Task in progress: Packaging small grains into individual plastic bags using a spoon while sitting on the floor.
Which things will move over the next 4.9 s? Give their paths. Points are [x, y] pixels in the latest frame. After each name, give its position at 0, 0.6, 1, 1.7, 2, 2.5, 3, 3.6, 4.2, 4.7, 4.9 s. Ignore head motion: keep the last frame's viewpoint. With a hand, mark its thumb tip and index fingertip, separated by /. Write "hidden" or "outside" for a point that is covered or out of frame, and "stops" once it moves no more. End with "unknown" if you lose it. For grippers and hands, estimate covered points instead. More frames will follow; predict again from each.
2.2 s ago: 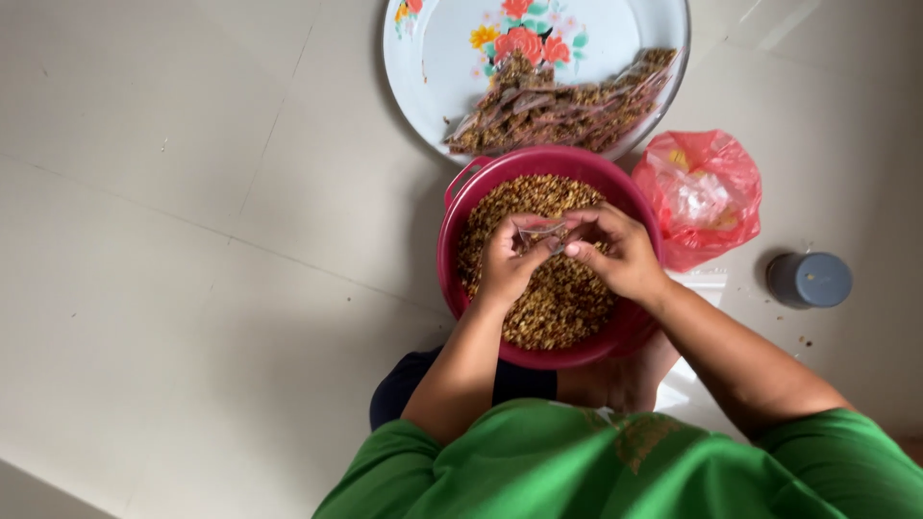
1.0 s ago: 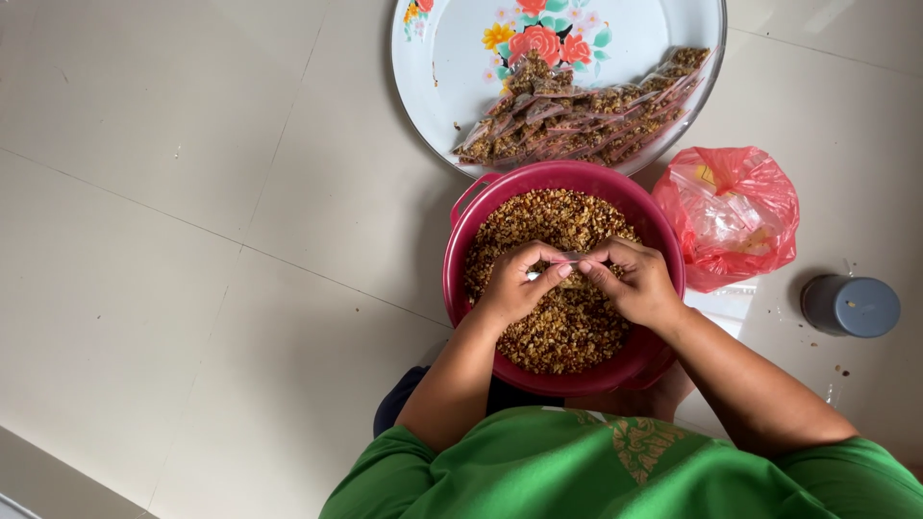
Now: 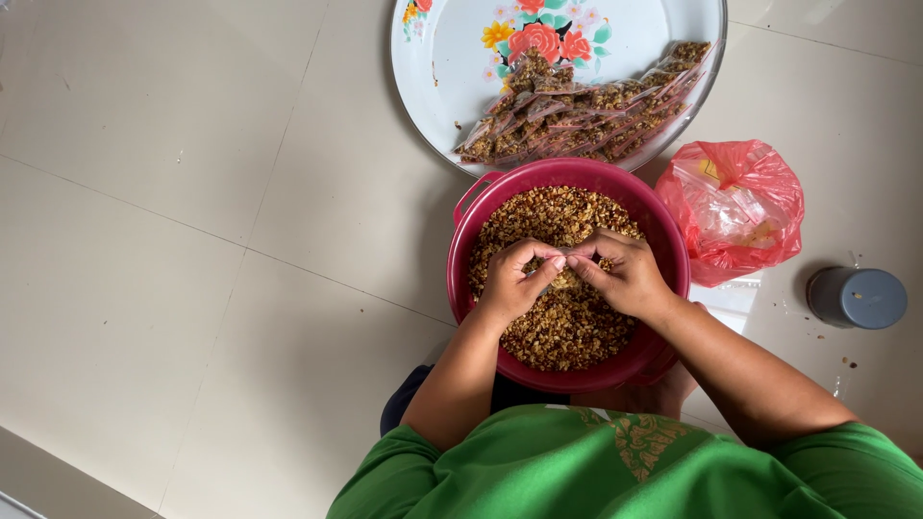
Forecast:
small clear plastic bag of grains: [564, 268] [559, 268] [564, 257] [576, 251] [579, 252] [583, 195] [619, 84] hidden hidden hidden hidden
small clear zip bag: hidden hidden hidden hidden hidden hidden hidden hidden [682, 233] [589, 279] [578, 295]
small clear zip bag: hidden hidden hidden hidden hidden hidden hidden hidden [683, 216] [587, 254] [582, 290]
left hand: [561, 261]/[560, 258] [557, 257]/[552, 257] [558, 267]/[559, 243] [563, 270]/[562, 270] [567, 269]/[565, 261] [560, 259]/[555, 265] [561, 256]/[562, 246] [554, 264]/[556, 256] [556, 274]/[558, 266] [570, 297]/[577, 284] [550, 269]/[569, 279]
right hand: [571, 262]/[572, 260] [570, 258]/[571, 257] [581, 251]/[584, 254] [571, 270]/[571, 243] [587, 254]/[587, 243] [603, 179]/[602, 171] [631, 74]/[624, 59] [747, 214]/[729, 199] [710, 218]/[714, 208] [606, 261]/[609, 257] [595, 281]/[586, 279]

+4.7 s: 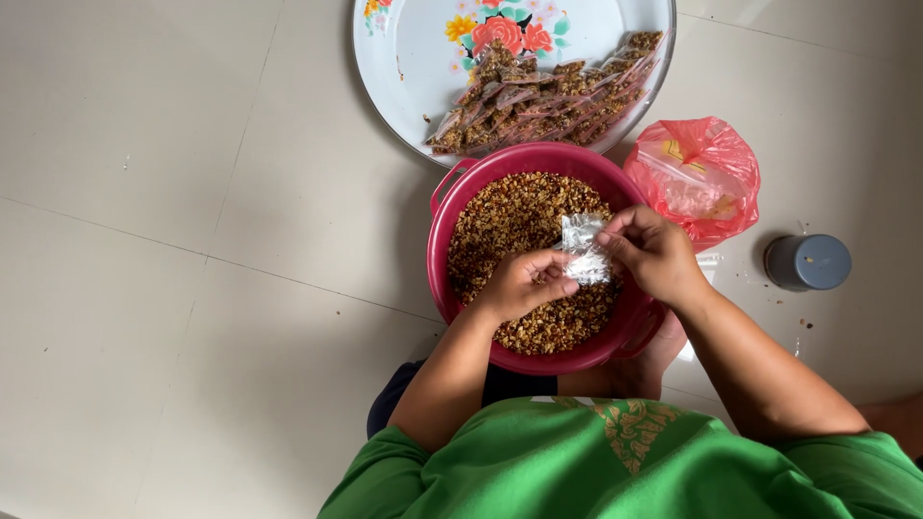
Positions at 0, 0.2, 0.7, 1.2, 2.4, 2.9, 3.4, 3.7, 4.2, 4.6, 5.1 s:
small clear zip bag: [584, 262] [574, 280] [548, 265] [547, 264] [563, 302] [566, 307] [568, 310] [563, 311] [566, 302] [565, 291] [563, 292]
small clear zip bag: [583, 235] [580, 271] [647, 237] [668, 173] [714, 203] stops
left hand: [567, 282]/[573, 270] [545, 258]/[563, 267] [525, 260]/[547, 263] [516, 263]/[537, 258] [563, 299]/[552, 294] [563, 299]/[559, 303] [559, 306]/[554, 310] [558, 305]/[557, 311] [551, 304]/[554, 306] stops
right hand: [600, 243]/[602, 240] [591, 263]/[582, 261] [675, 233]/[662, 229] [663, 224]/[656, 200] [565, 300]/[572, 295] [565, 307]/[576, 303] [573, 312]/[575, 309] [571, 319]/[575, 306] [575, 298]/[573, 280] [578, 290]/[578, 268] [573, 288]/[585, 260]

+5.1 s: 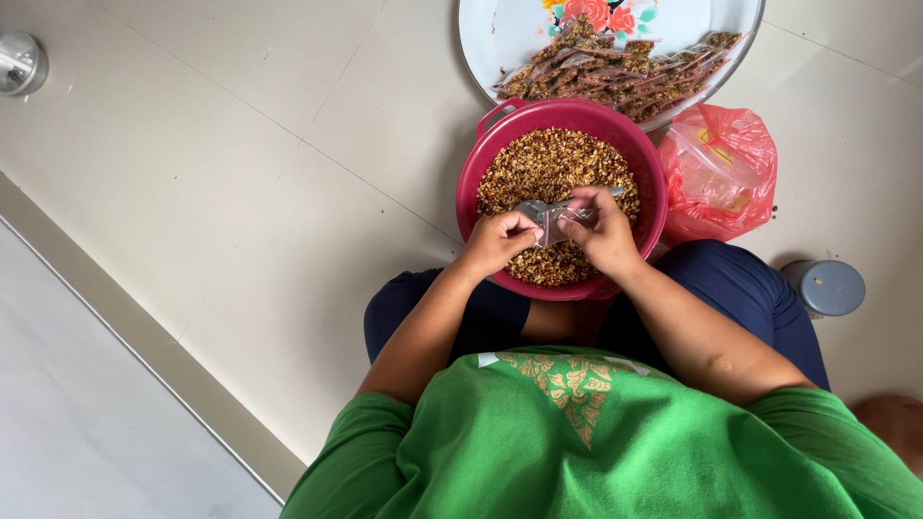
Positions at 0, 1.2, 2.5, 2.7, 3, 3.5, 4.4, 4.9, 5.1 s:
small clear zip bag: [548, 225] [543, 232] [541, 225] [537, 216] stops
metal spoon: [568, 203] [568, 203] [568, 203] [568, 203] [565, 193] [582, 192] [598, 152] [636, 153] [634, 169]
left hand: [533, 237]/[537, 232] [551, 244]/[544, 213] [558, 242]/[556, 213] [554, 233]/[550, 208] [553, 232]/[547, 203] [550, 227]/[540, 193] stops
right hand: [558, 223]/[576, 198] [549, 240]/[550, 241] [564, 229]/[568, 232] [577, 213]/[577, 201] [577, 178]/[575, 165] [616, 186]/[613, 172] [633, 139]/[626, 140] [696, 122]/[688, 124] [695, 131]/[685, 138]

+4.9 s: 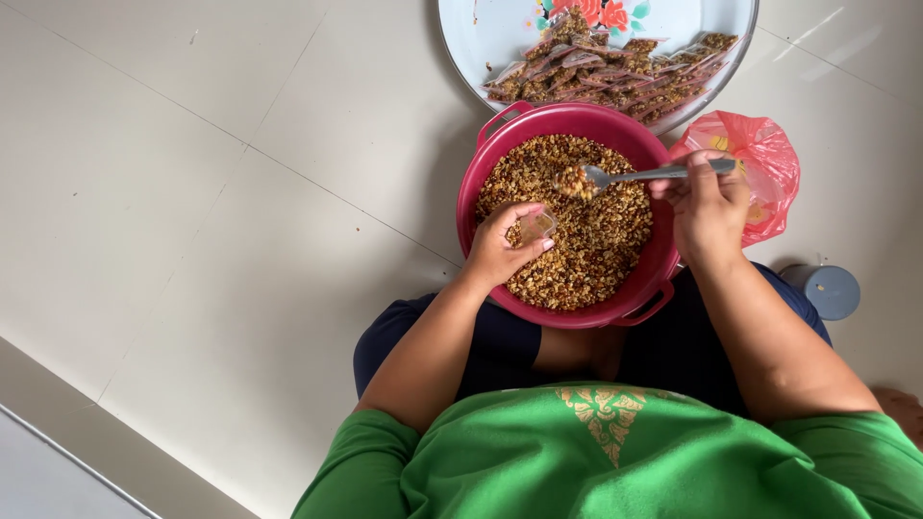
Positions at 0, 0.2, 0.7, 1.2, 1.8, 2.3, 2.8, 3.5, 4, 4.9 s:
metal spoon: [639, 176] [639, 192] [631, 208] [621, 217] [620, 175] [611, 194] [644, 202] [627, 218] [624, 183] [610, 215]
right hand: [705, 153]/[696, 153] [708, 163]/[697, 168] [674, 187]/[660, 198] [660, 216]/[653, 213] [676, 166]/[665, 169] [655, 168]/[642, 177] [715, 165]/[694, 178] [662, 204]/[647, 205] [683, 164]/[662, 173] [652, 170]/[638, 188]

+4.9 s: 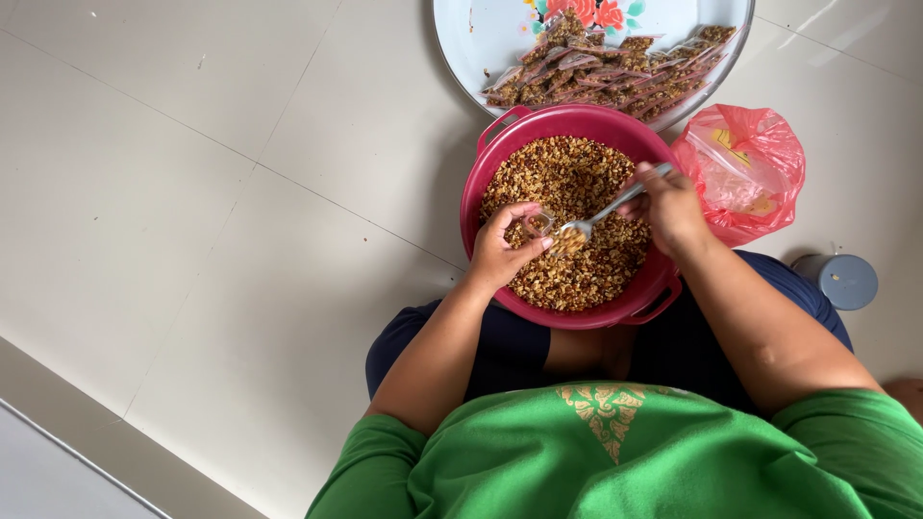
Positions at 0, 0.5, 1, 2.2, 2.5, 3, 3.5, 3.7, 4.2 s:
small clear zip bag: [537, 223] [543, 228] [543, 229] [545, 260] [551, 248] [558, 265] [553, 256] [551, 254] [552, 265]
metal spoon: [609, 209] [640, 197] [632, 201] [569, 216] stops
left hand: [554, 240]/[538, 205] [556, 247]/[544, 210] [556, 248]/[544, 210] [563, 269]/[559, 235] [555, 268]/[550, 245] [555, 268]/[554, 253] [545, 253]/[547, 246] [546, 255]/[545, 249] [548, 260]/[546, 258]
right hand: [647, 161]/[635, 180] [706, 155]/[688, 176] [676, 169]/[658, 191] [557, 277]/[558, 259] [572, 256]/[572, 252] [562, 264]/[567, 263] [559, 251]/[563, 252] [561, 252]/[565, 253] [558, 262]/[560, 263]

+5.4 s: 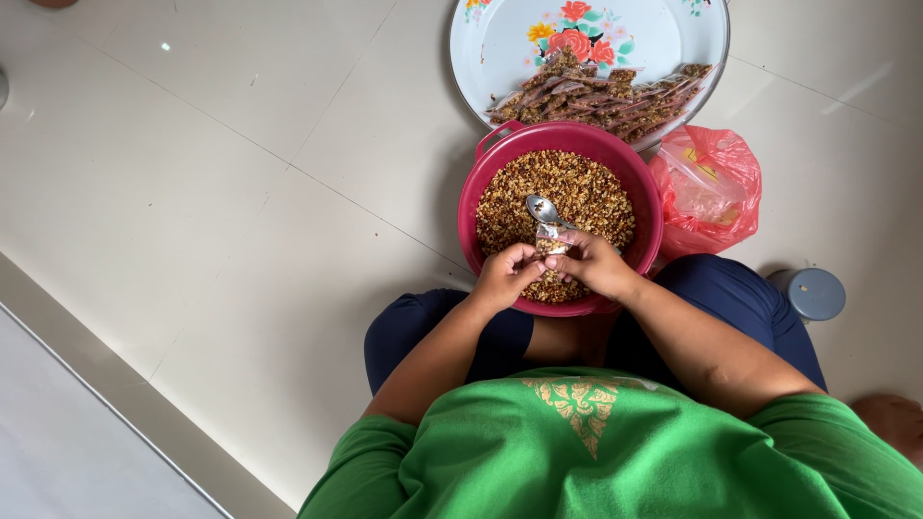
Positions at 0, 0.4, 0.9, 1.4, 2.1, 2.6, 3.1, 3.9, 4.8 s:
small clear zip bag: [551, 244] [553, 247] [554, 252] [546, 254] [545, 252] [543, 258] [540, 255] [575, 196] [548, 62]
left hand: [542, 265]/[540, 261] [548, 270]/[543, 265] [542, 268]/[541, 268] [530, 248]/[533, 242] [537, 259]/[534, 246] [539, 256]/[539, 252] [522, 253]/[519, 251] [421, 212]/[435, 215] [415, 216]/[425, 215]
right hand: [550, 260]/[554, 252] [547, 260]/[551, 254] [548, 256]/[551, 257] [564, 234]/[557, 244] [554, 250]/[555, 253] [549, 247]/[547, 248] [552, 242]/[553, 248] [603, 189]/[596, 188] [716, 243]/[719, 221]

